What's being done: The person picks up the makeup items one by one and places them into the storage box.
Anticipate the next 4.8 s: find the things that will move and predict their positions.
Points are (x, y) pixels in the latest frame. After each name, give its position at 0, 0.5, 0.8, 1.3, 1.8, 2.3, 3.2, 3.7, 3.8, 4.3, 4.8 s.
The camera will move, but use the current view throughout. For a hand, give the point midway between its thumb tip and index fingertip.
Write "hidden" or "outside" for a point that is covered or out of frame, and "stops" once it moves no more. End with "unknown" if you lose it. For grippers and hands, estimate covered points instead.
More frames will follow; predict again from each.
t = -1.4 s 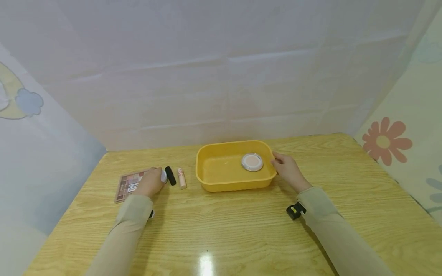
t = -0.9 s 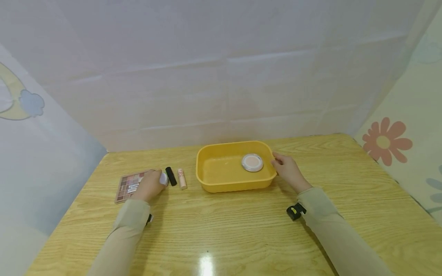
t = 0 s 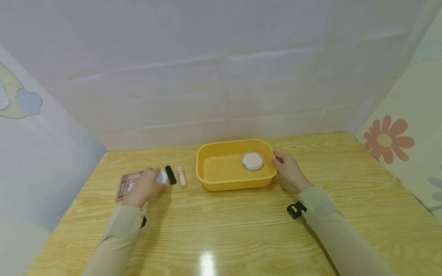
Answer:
small round white compact: (161, 178) (163, 177) (165, 177) (166, 177) (168, 176) (171, 176) (178, 176) (183, 175) (185, 175) (188, 175) (189, 174)
left hand: (166, 179) (168, 179) (169, 179) (171, 178) (174, 177) (177, 177) (185, 177) (189, 175) (190, 175) (194, 175) (195, 173)

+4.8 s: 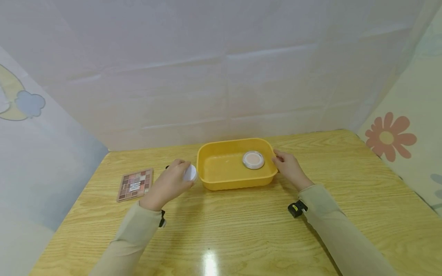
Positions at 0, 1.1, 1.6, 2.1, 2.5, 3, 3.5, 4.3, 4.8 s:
small round white compact: (190, 173) (196, 170) (201, 169) (205, 168) (210, 166) (214, 164) (218, 164) (227, 163) (232, 163)
left hand: (196, 173) (203, 170) (208, 168) (212, 168) (217, 166) (221, 165) (225, 165) (234, 165) (238, 164)

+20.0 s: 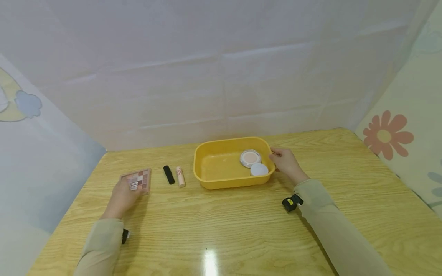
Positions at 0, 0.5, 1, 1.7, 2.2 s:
left hand: (140, 184) (139, 190) (139, 190) (135, 193) (131, 188)

